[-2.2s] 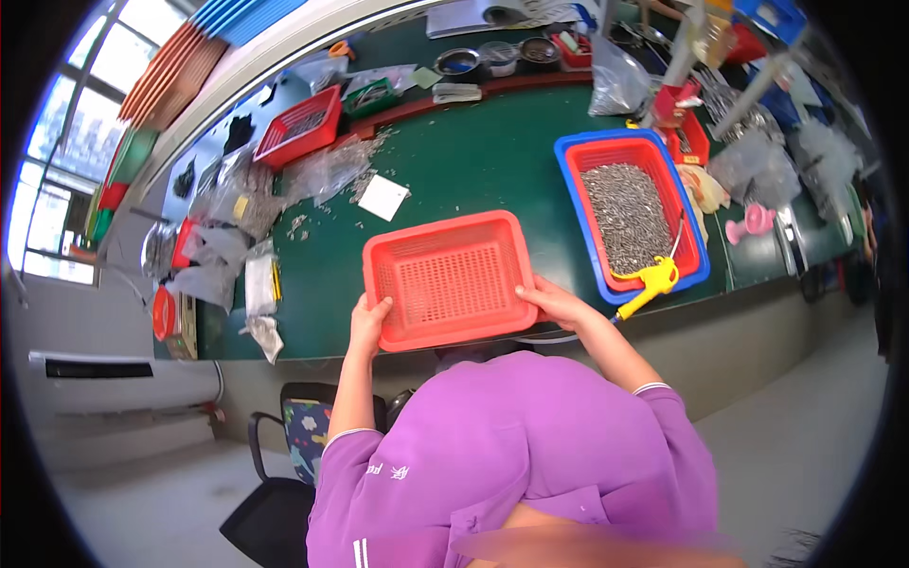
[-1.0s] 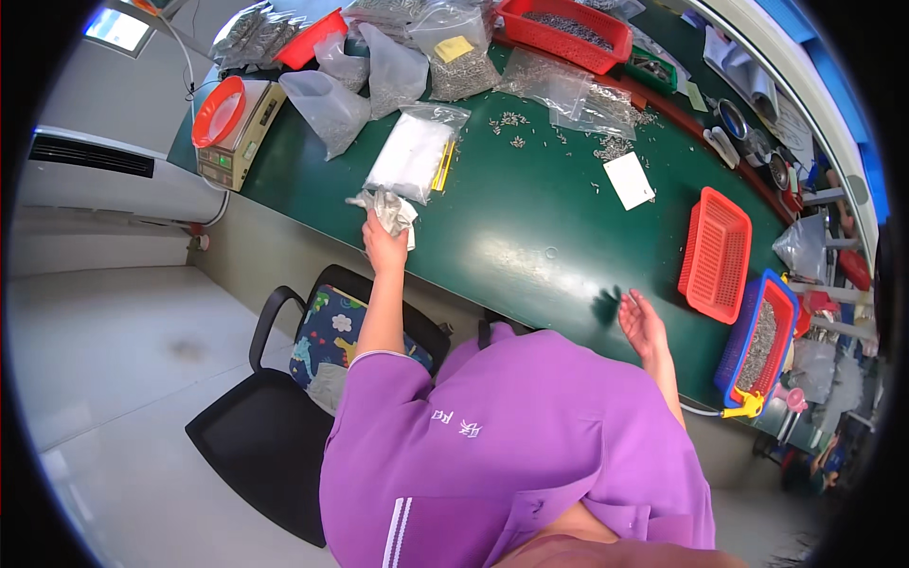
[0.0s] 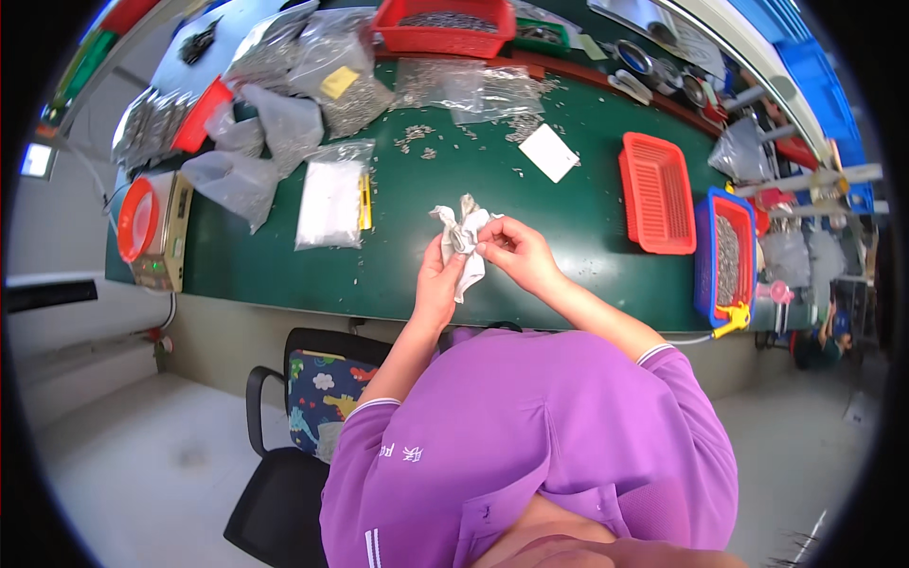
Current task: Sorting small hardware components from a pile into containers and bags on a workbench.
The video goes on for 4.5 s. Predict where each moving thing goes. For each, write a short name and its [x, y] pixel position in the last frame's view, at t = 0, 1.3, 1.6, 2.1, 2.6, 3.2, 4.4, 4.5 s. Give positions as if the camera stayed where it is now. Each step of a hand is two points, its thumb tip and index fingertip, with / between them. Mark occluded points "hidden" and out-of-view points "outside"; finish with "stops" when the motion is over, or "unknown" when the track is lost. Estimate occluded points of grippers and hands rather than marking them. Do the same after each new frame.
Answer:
white work glove: [457, 246] [683, 414] [680, 404] [677, 423] [674, 406] [769, 365] [647, 391] [650, 394]
white work glove: [472, 234] [667, 444] [725, 446] [685, 425] [679, 397] [771, 361] [648, 393] [651, 396]
left hand: [459, 252]/[454, 229] [664, 388]/[663, 390] [662, 383]/[661, 377] [655, 405]/[657, 396] [614, 358]/[611, 351] [414, 370]/[408, 368] [441, 402]/[437, 398] [439, 406]/[435, 401]
right hand: [480, 251]/[480, 237] [655, 423]/[657, 413] [706, 438]/[708, 426] [654, 415]/[676, 393] [667, 393]/[662, 387] [742, 361]/[745, 363] [646, 372]/[643, 366] [646, 376]/[644, 370]

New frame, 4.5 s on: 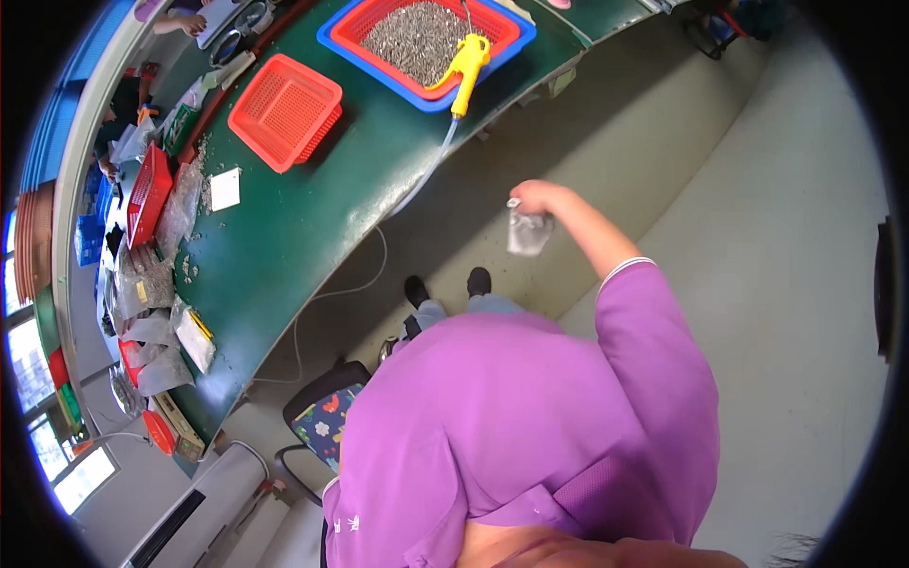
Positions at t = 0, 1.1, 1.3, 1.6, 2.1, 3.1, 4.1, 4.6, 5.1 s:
white work glove: [527, 230] [557, 27] [554, 34] [554, 34] [554, 34] hidden hidden hidden hidden
white work glove: [531, 230] [562, 24] [557, 32] [557, 32] [557, 32] hidden hidden hidden hidden
clear pack of small zip bags: [193, 337] [193, 337] [193, 337] [193, 337] [193, 337] [185, 323] [196, 441] [192, 417] [192, 417]
yellow utility knife: [200, 324] [200, 324] [200, 324] [200, 324] [200, 324] [200, 324] [200, 324] [203, 312] [228, 285]
left hand: [371, 394]/[370, 392] [380, 357]/[379, 354] [384, 372]/[383, 369] [386, 393]/[385, 391] [305, 358]/[301, 355] [186, 345]/[181, 343] [203, 459]/[204, 455] [252, 381]/[229, 374] [210, 324]/[195, 315]
right hand: [520, 211]/[516, 206] [560, 47]/[580, 30] [535, 118]/[541, 108] [521, 244]/[514, 238] [373, 227]/[369, 216] [297, 257]/[300, 250] [230, 295]/[228, 291] [225, 313]/[217, 298] [252, 289]/[250, 273]

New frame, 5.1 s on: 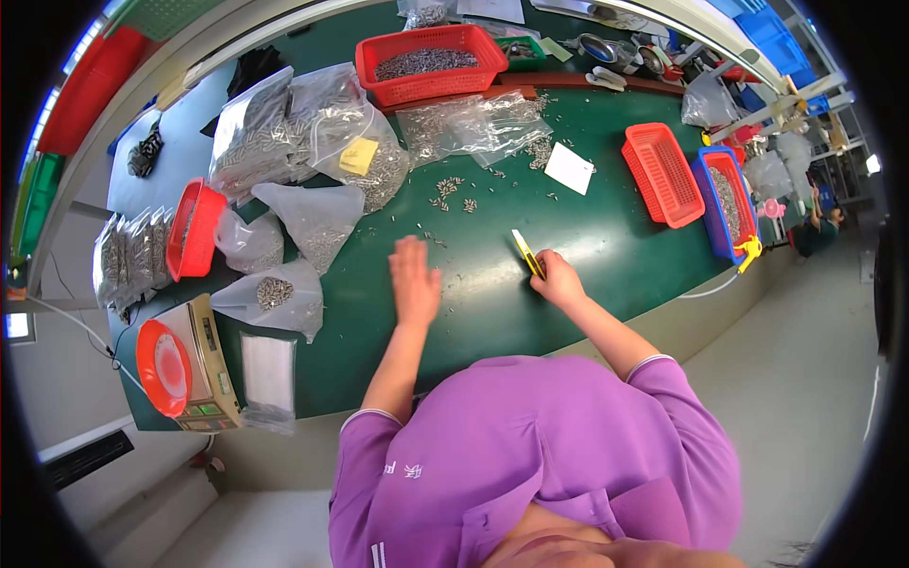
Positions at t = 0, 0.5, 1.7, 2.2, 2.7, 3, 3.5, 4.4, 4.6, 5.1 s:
yellow utility knife: [528, 256] [536, 246] stops
empty clear plastic bags: [473, 128] [473, 128] [473, 128] [477, 123] [494, 95] [442, 50] stops
white square card: [570, 168] [570, 168] [570, 168] [570, 168] [570, 168] [570, 168] [570, 168] [615, 175] [596, 167] [516, 137]
loose small metal pins: hidden hidden hidden hidden [453, 145] [453, 145] [453, 145] [453, 145] [453, 145] [473, 174]
left hand: [430, 273]/[413, 246] [376, 295]/[345, 295] [446, 219]/[418, 203] [455, 206]/[435, 185] [452, 203]/[436, 187] [452, 204]/[438, 188] [449, 203]/[436, 187] [426, 139]/[402, 126] [434, 133]/[417, 122] [490, 129]/[491, 119]
right hand: [536, 276]/[541, 260] [547, 268]/[547, 251] [523, 169]/[520, 143] [502, 143]/[499, 134] [535, 83]/[538, 74] [481, 47]/[484, 40] [590, 158]/[600, 134] [622, 188]/[623, 185] [604, 183]/[605, 176] [527, 150]/[523, 140]

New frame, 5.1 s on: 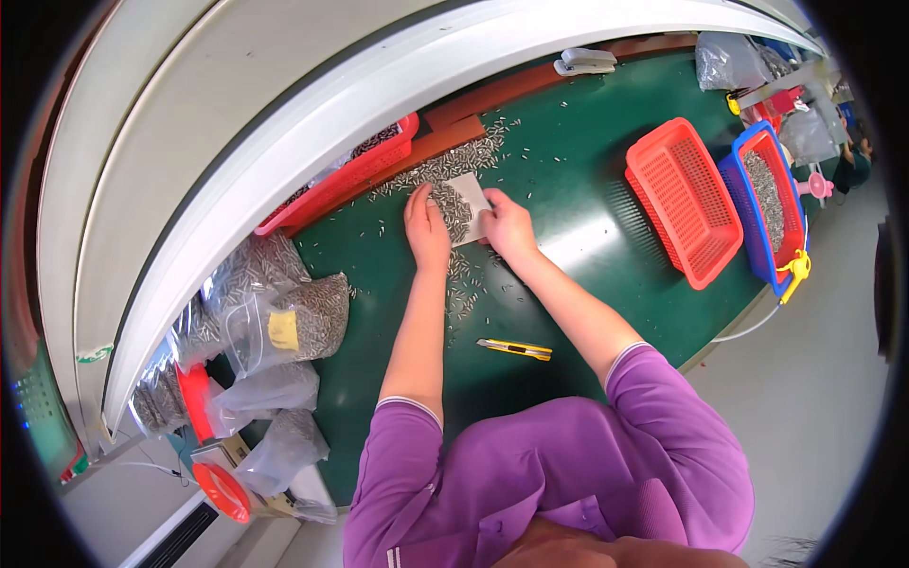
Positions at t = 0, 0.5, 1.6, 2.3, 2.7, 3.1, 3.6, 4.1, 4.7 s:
white square card: [463, 209] [493, 222] [594, 135] [536, 106] [503, 119] [508, 142] [501, 160] [534, 184] [536, 195]
loose small metal pins: [450, 207] [477, 217] [674, 191] stops
left hand: [430, 202]/[429, 184] [480, 214]/[484, 195] [391, 226]/[366, 216] [435, 192]/[416, 176] [430, 189]/[412, 174] [441, 191]/[434, 175] [472, 191]/[469, 169] [469, 176]/[460, 157] [526, 174]/[520, 154]
right hand: [487, 212]/[480, 196] [511, 233]/[505, 217] [620, 144]/[607, 117] [549, 126]/[543, 118] [531, 119]/[512, 109] [537, 138]/[521, 134] [530, 170]/[512, 157] [564, 194]/[554, 163] [545, 217]/[541, 185]

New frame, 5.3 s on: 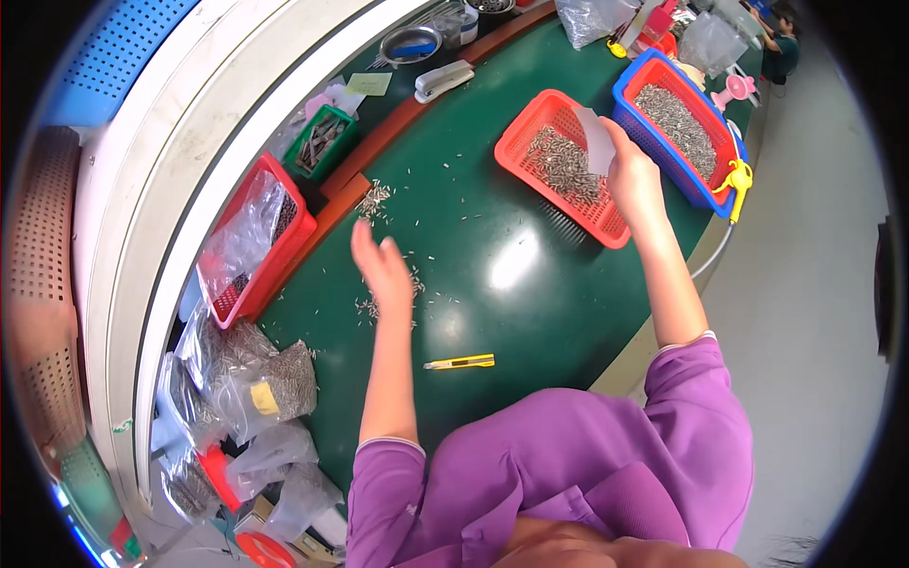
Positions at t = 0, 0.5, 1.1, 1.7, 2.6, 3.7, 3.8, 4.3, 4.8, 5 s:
white square card: [596, 141] [482, 270] [422, 275] [611, 173] [389, 170] [371, 203] [371, 206] [458, 182] [398, 239] [433, 226]
left hand: [387, 245]/[365, 226] [394, 305]/[370, 285] [407, 272]/[390, 252] [468, 210]/[445, 179] [370, 257]/[348, 242] [377, 223]/[364, 204] [377, 227]/[366, 208] [376, 257]/[353, 242] [385, 231]/[371, 216] [425, 218]/[406, 196]
right hand: [618, 161]/[603, 124] [508, 275]/[492, 250] [438, 289]/[426, 264] [628, 187]/[620, 155] [414, 182]/[395, 171] [396, 205]/[378, 202] [398, 208]/[380, 205] [482, 180]/[464, 156] [418, 245]/[403, 221] [446, 242]/[435, 215]

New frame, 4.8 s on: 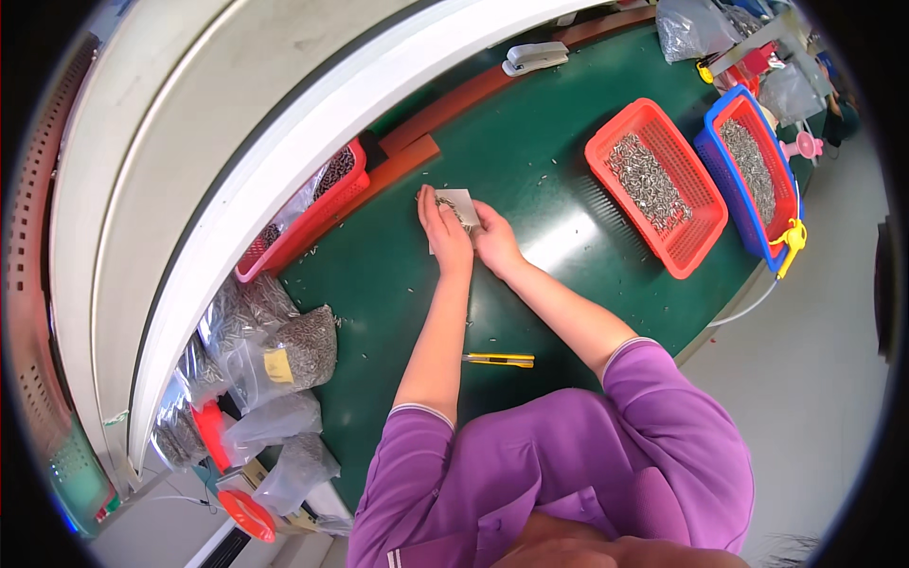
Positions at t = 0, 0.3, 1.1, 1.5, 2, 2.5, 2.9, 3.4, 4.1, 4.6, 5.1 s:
white square card: [454, 217] [498, 212] [591, 234] [489, 251] [462, 249] [627, 215] [653, 197] [474, 289] [558, 222] [705, 210] [690, 311]
left hand: [445, 207]/[432, 187] [499, 205]/[481, 176] [410, 317]/[382, 295] [450, 253]/[433, 224] [472, 258]/[449, 233] [555, 287]/[562, 253] [428, 341]/[399, 317] [436, 300]/[416, 273] [406, 320]/[399, 299] [425, 330]/[405, 310] [415, 360]/[399, 343]
right hand: [475, 227]/[463, 199] [509, 232]/[502, 201] [625, 246]/[614, 213] [513, 262]/[505, 236] [481, 261]/[473, 237] [641, 244]/[634, 205] [679, 224]/[674, 191] [502, 293]/[490, 270] [575, 249]/[567, 218] [721, 232]/[721, 203] [700, 325]/[701, 305]

